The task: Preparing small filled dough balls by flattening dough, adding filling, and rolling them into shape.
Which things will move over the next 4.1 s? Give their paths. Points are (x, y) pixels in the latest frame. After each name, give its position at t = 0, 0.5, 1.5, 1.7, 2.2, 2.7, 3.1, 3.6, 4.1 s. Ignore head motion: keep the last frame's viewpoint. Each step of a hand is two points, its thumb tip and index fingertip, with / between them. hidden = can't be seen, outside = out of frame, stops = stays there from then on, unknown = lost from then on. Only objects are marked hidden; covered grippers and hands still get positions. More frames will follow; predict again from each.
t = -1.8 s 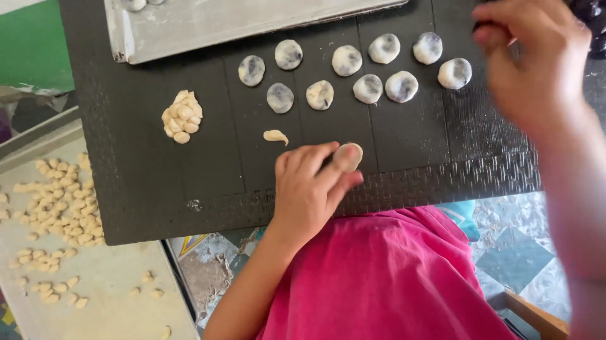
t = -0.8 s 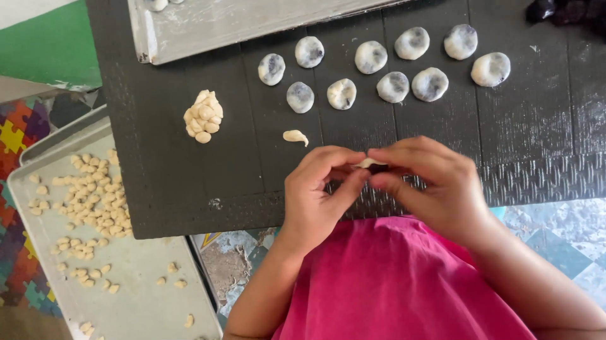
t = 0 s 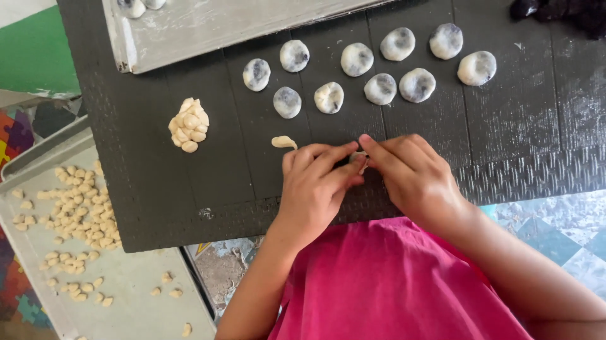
small dough piece: (360, 160) (360, 164) (540, 74) (524, 79) stops
small dough piece: (283, 142) (283, 142) (330, 159) (381, 173) (377, 156) (377, 157) (377, 157) (380, 159) (376, 175)
dark purple filling lump: hidden hidden hidden hidden hidden hidden outside (376, 166) hidden
left hand: (362, 174)/(363, 157) (363, 179)/(336, 140) (320, 160)/(323, 148) (368, 175)/(374, 164) (378, 199)/(371, 155) (384, 205)/(380, 157) (388, 199)/(383, 168) (371, 156)/(369, 158) (374, 181)/(373, 162)
right hand: (374, 157)/(361, 145) (358, 168)/(349, 133) (494, 112)/(517, 102) (409, 172)/(413, 140) (380, 190)/(378, 162) outside (598, 30)/outside (391, 179)/(383, 167) (373, 192)/(377, 168)

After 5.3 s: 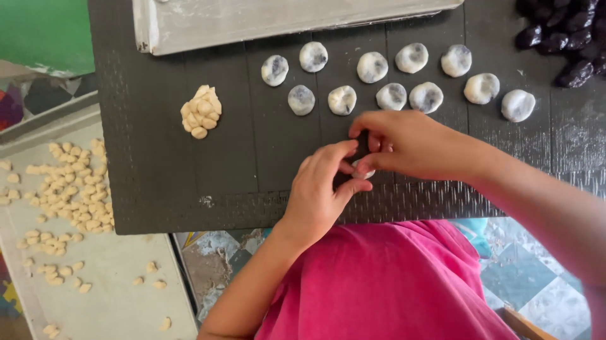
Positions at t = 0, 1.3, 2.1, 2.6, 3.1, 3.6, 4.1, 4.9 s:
small dough piece: (365, 169) (457, 127) stops
small dough piece: hidden (369, 176) (379, 161) (375, 162) (374, 162) (372, 173) (355, 167) (355, 167)
dark purple filling lump: hidden hidden hidden (477, 118) (378, 166) (373, 177) hidden hidden
left hand: (372, 181)/(355, 145) (360, 182)/(366, 168) (377, 204)/(374, 158) (369, 166)/(370, 151) (370, 171)/(368, 160) (365, 178)/(365, 158) (358, 173)/(352, 162) (328, 168)/(331, 159)
right hand: (360, 169)/(364, 142) (378, 172)/(375, 156) (488, 113)/(497, 89) (467, 130)/(479, 105) (375, 166)/(378, 149) (375, 175)/(377, 160) (359, 175)/(355, 166) (345, 168)/(348, 137)

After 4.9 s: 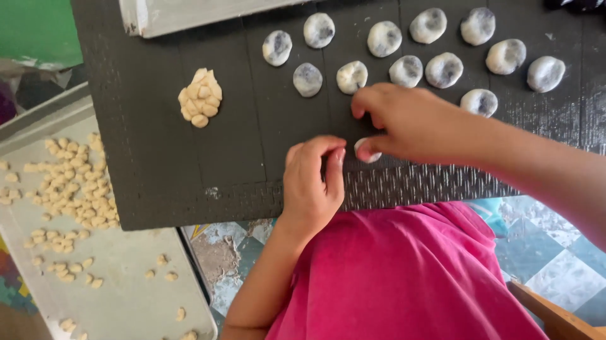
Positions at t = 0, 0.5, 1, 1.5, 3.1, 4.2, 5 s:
small dough piece: (366, 150) (365, 158) (274, 93) stops
small dough piece: hidden (193, 124) (269, 153) hidden (385, 144) (385, 154) (373, 141)
left hand: (341, 152)/(344, 143) (223, 120)/(192, 120) (270, 160)/(259, 150) (395, 181)/(390, 131) (384, 157)/(383, 138) (381, 158)/(384, 142) (372, 150)/(373, 145)
right hand: (358, 152)/(360, 118) (360, 166)/(366, 146) (293, 178)/(287, 150) (388, 173)/(385, 148) unknown

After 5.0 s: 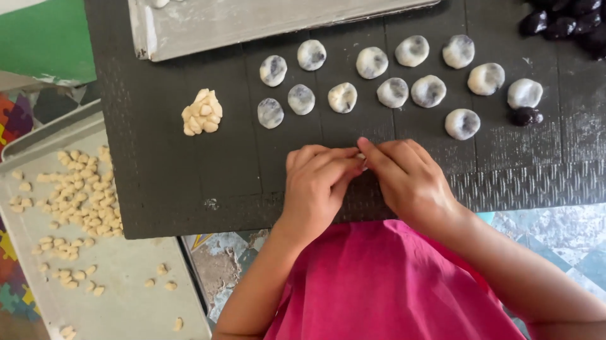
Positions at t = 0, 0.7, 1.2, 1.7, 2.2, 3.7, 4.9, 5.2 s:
small dough piece: (362, 160) (362, 169) (479, 13) stops
small dough piece: hidden hidden hidden (380, 156) (365, 167) (370, 178) (360, 167) (361, 168)
small dough piece: hidden hidden (195, 126) (292, 163) (270, 161) stops
dark purple filling lump: (526, 117) (526, 117) (526, 117) (526, 117) (526, 117) (378, 183) hidden hidden
left hand: (359, 168)/(360, 164) (199, 140)/(184, 135) (194, 139)/(193, 132) (290, 173)/(292, 164) (368, 204)/(359, 158) (371, 183)/(374, 170) (344, 169)/(351, 158) (321, 174)/(332, 163)
right hand: (373, 159)/(362, 151) (356, 172)/(348, 144) (458, 41)/(475, 34) (371, 171)/(369, 147) (368, 201)/(366, 162) (374, 185)/(375, 166) (361, 171)/(353, 136) (351, 172)/(353, 137)

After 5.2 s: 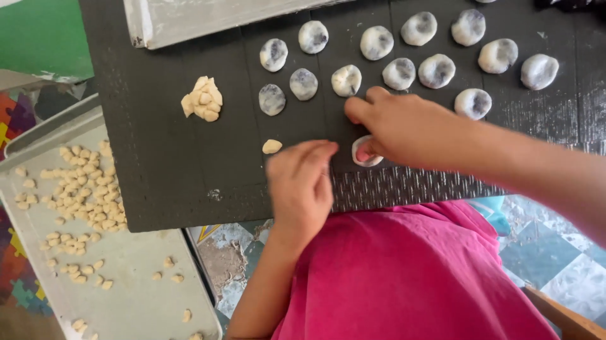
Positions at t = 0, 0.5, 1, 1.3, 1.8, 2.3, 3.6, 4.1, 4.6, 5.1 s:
small dough piece: (366, 151) (399, 130) (529, 92) stops
small dough piece: (272, 146) (317, 152) (362, 145) (387, 141) (381, 138) (379, 141) (367, 142) (364, 150) (365, 161) (512, 14)
small dough piece: hidden hidden hidden hidden hidden hidden hidden hidden (189, 106) (344, 156)
left hand: (326, 157)/(337, 145) (313, 158)/(313, 144) (371, 149)/(377, 123) (391, 187)/(378, 130) (385, 170)/(383, 139) (370, 132)/(371, 129) (364, 148)/(365, 142) (304, 137)/(312, 126) (199, 116)/(178, 95) (347, 164)/(346, 158)
right hand: (357, 154)/(358, 118) (417, 138)/(416, 137) (388, 139)/(384, 134) (390, 170)/(390, 137) outside (387, 153)/(383, 144) (376, 137)/(365, 123) (362, 158)/(354, 113) (362, 163)/(368, 150) (379, 149)/(375, 118)

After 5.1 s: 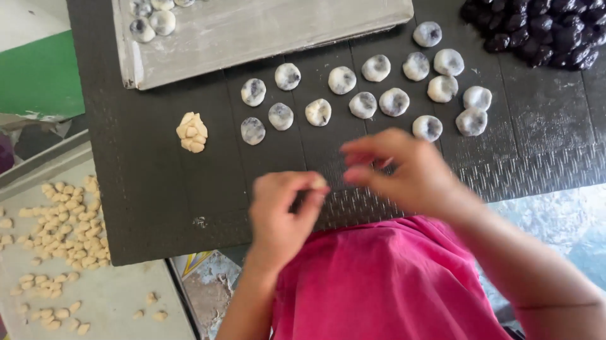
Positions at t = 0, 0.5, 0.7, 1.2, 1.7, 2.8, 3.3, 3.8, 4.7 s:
small dough piece: (318, 182) (331, 184) (331, 184) (328, 184) (320, 184) (326, 174) (332, 180) (328, 184) (481, 61)
dark purple filling lump: hidden hidden hidden (423, 81) (327, 187) hidden hidden hidden hidden
left hand: (320, 190)/(318, 184) (351, 232)/(331, 176) (346, 226)/(326, 177) (328, 192)/(315, 167) (328, 197)/(323, 182) (337, 191)/(332, 177) (337, 190)/(318, 158) (221, 162)/(220, 156) (329, 192)/(328, 180)
right hand: (348, 175)/(343, 148) (365, 172)/(352, 154) (494, 28)/(485, 29) (426, 82)/(418, 70) (330, 189)/(322, 170) (338, 173)/(334, 168) (325, 175)/(325, 153) (328, 189)/(317, 164) (333, 193)/(327, 171)

